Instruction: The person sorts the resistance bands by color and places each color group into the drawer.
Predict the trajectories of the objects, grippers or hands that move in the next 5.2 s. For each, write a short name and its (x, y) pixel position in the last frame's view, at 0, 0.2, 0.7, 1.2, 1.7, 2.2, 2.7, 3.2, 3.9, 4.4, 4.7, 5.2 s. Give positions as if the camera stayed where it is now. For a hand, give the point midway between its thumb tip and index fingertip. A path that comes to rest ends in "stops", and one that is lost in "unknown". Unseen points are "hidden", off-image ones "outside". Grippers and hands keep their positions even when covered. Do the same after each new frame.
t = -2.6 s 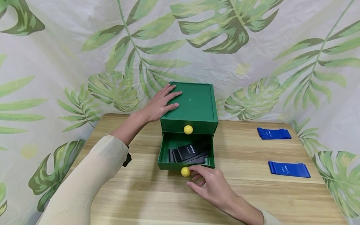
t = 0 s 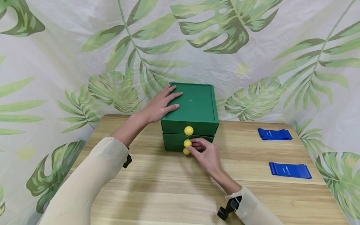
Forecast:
green drawer with yellow knob: (183, 148) (183, 148) (183, 148) (183, 148) (185, 147) (185, 147) (185, 147) (186, 149) (186, 154) (186, 157) stops
right hand: (182, 144) (181, 143) (182, 144) (184, 151) (181, 152) (180, 151) (180, 151) (180, 154) (179, 164) (179, 169) stops

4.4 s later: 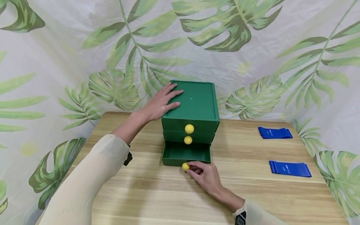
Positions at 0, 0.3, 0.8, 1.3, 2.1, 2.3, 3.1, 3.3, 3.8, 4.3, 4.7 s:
right hand: (180, 167) (179, 167) (179, 167) (178, 168) (178, 170) (178, 173) (184, 180) (190, 181) (214, 175) (236, 169) (250, 166)

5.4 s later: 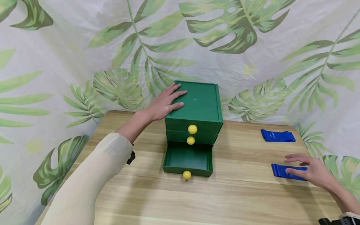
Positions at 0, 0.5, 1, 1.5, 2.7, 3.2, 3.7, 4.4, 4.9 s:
blue resistance band: (291, 173) (291, 173) (291, 173) (292, 173) (288, 165) (280, 159) (262, 156) (234, 151) (216, 149)
right hand: (277, 165) (289, 169) (293, 172) (293, 173) (289, 156) (279, 150) (263, 147) (233, 142) (214, 142)

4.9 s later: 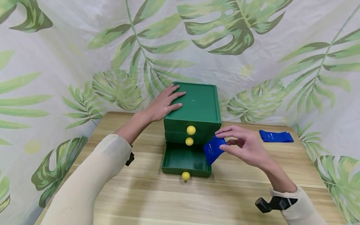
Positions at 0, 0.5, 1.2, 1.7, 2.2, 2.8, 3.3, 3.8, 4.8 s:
blue resistance band: (214, 149) (196, 150) (177, 154) (183, 161) (187, 162) (190, 163) stops
right hand: (212, 143) (191, 145) (171, 150) (178, 156) (186, 158) (191, 157) (199, 155) (211, 151) (244, 142)

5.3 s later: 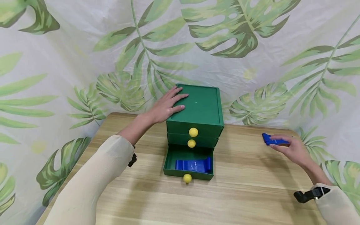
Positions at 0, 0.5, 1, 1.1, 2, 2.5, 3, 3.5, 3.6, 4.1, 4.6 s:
blue resistance band: (276, 140) (276, 140) (276, 140) (276, 140) (278, 140) (279, 140) (279, 140) (278, 138) (278, 137) (277, 135) (271, 134)
right hand: (262, 142) (272, 141) (276, 141) (277, 141) (277, 143) (278, 142) (278, 139) (278, 136) (278, 135) (276, 132) (270, 131)

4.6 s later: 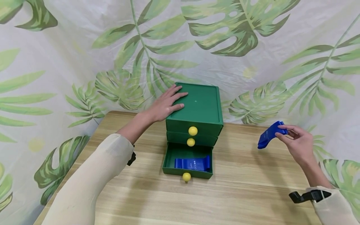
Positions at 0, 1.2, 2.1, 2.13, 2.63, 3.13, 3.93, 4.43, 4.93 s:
blue resistance band: (271, 133) (243, 139) (216, 149) (215, 149) (203, 152) (191, 152) (176, 152) (181, 156) (184, 160)
right hand: (269, 130) (244, 138) (215, 147) (214, 148) (201, 149) (186, 149) (170, 151) (176, 156) (183, 158)

